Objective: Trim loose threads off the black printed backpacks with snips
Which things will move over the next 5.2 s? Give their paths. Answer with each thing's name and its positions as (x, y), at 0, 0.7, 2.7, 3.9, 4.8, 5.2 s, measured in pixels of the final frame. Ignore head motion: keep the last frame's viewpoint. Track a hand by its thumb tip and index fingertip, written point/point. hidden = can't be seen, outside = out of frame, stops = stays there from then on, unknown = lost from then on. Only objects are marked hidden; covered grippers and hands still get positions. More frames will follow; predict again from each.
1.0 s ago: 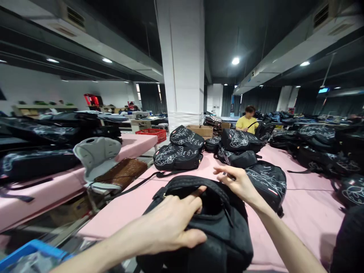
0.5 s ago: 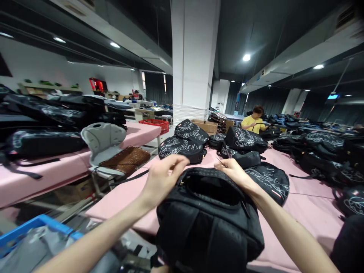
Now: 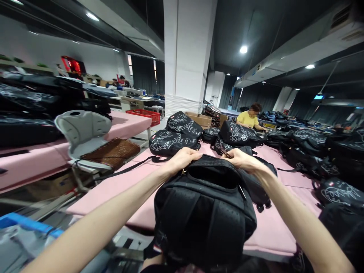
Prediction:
black printed backpack: (205, 212) (209, 210) (199, 264) (197, 240) (197, 228) (201, 225)
thread snips: (226, 154) (234, 156) (225, 214) (232, 193) (236, 204) (237, 204)
left hand: (205, 154)/(196, 163) (229, 194)/(222, 193) (195, 205)/(197, 212) (193, 170)/(193, 169) (224, 182)/(219, 183) (218, 183)/(219, 174)
right hand: (218, 160)/(224, 166) (226, 163)/(233, 169) (217, 215)/(221, 217) (224, 192)/(225, 193) (232, 202)/(227, 207) (232, 201)/(226, 204)

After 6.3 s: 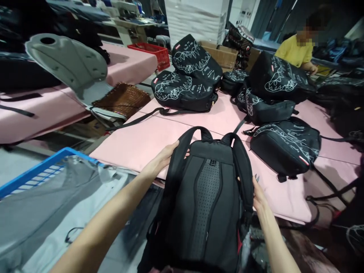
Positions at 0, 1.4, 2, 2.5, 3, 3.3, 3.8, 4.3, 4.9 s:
black printed backpack: (204, 203) (206, 188) (205, 187) (206, 186) (207, 184) (204, 194) (203, 206) (200, 212) (198, 219)
thread snips: (257, 179) (220, 138) (217, 140) (216, 140) (224, 133) (231, 132) (242, 180) (222, 202) (194, 191)
left hand: (182, 141)/(188, 146) (213, 138)/(212, 141) (212, 138)/(212, 140) (212, 138)/(212, 140) (204, 141)/(203, 149) (178, 146)/(177, 151) (183, 142)/(184, 145) unknown
right hand: (251, 177)/(243, 179) (224, 140)/(225, 139) (218, 139)/(217, 140) (217, 139)/(217, 141) (225, 134)/(223, 132) (225, 134)/(228, 129) (233, 178)/(233, 174) (219, 201)/(217, 197) (183, 192)/(190, 196)

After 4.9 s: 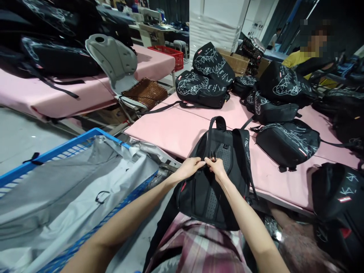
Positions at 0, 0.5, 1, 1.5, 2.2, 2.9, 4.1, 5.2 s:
thread snips: (213, 159) (204, 166) (206, 175) (203, 173) (206, 172) (204, 173) (213, 163) (255, 188)
left hand: (205, 162)/(199, 168) (201, 161)/(196, 167) (201, 162)/(194, 168) (200, 163)/(195, 170) (199, 164)/(195, 171) (199, 164)/(195, 171) (198, 164)/(196, 171) (198, 172)/(191, 176)
right hand: (205, 158)/(208, 163) (206, 168)/(207, 166) (205, 172)/(205, 170) (206, 176)/(205, 174) (208, 175)/(207, 173) (206, 174)/(204, 174) (210, 166)/(210, 164) (248, 183)/(244, 183)

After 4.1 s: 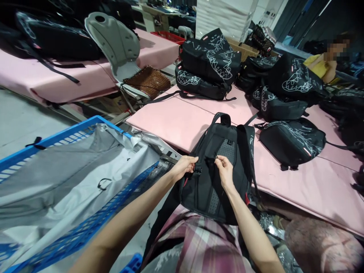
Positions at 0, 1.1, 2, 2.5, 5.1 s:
black printed backpack: (217, 173) (223, 174) (226, 176) (218, 169) hidden
thread snips: (217, 158) (258, 185) (277, 196) hidden hidden
left hand: (201, 158)/(198, 165) (202, 166)/(194, 170) (202, 164)/(207, 167) (185, 153)/(185, 147) unknown
right hand: (214, 161)/(213, 158) (251, 180)/(247, 180) (269, 192)/(259, 192) unknown

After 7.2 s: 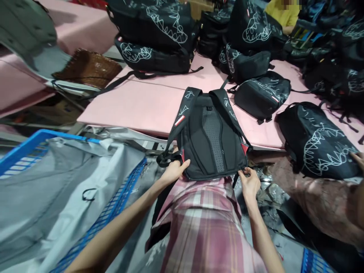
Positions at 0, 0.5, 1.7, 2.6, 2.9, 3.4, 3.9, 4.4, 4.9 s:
black printed backpack: (212, 136) (214, 137) (210, 141) (205, 143) (203, 138) (198, 134) (199, 134) (194, 131) (201, 136)
thread snips: (246, 173) (249, 172) (254, 162) (239, 156) (239, 155) (199, 130) (185, 129) (186, 129) (218, 101)
left hand: (190, 161)/(185, 173) (194, 162)/(189, 175) (180, 164)/(174, 178) unknown
right hand: (241, 170)/(245, 169) (245, 168)/(247, 166) (248, 160)/(246, 157) (237, 155)/(239, 151) (236, 152)/(238, 150) (200, 132)/(202, 130) (188, 129)/(188, 128) (189, 129)/(188, 129) (215, 100)/(213, 102)

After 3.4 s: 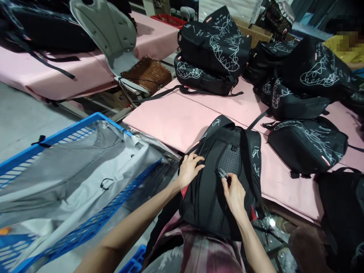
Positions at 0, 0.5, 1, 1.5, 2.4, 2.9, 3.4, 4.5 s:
black printed backpack: (221, 178) (222, 178) (219, 179) (222, 180) (221, 187) (224, 185) (225, 183) (225, 186)
thread snips: (224, 175) (209, 168) (210, 169) (253, 147) (235, 178) (238, 175) (242, 159) hidden
left hand: (203, 165)/(204, 160) (198, 164)/(201, 167) (195, 152)/(195, 163) unknown
right hand: (225, 180)/(227, 175) (212, 170)/(212, 168) (214, 171)/(212, 169) (250, 145)/(247, 144) (242, 173)/(238, 173) (244, 171)/(240, 169) (242, 157)/(243, 155) (240, 165)/(240, 164)

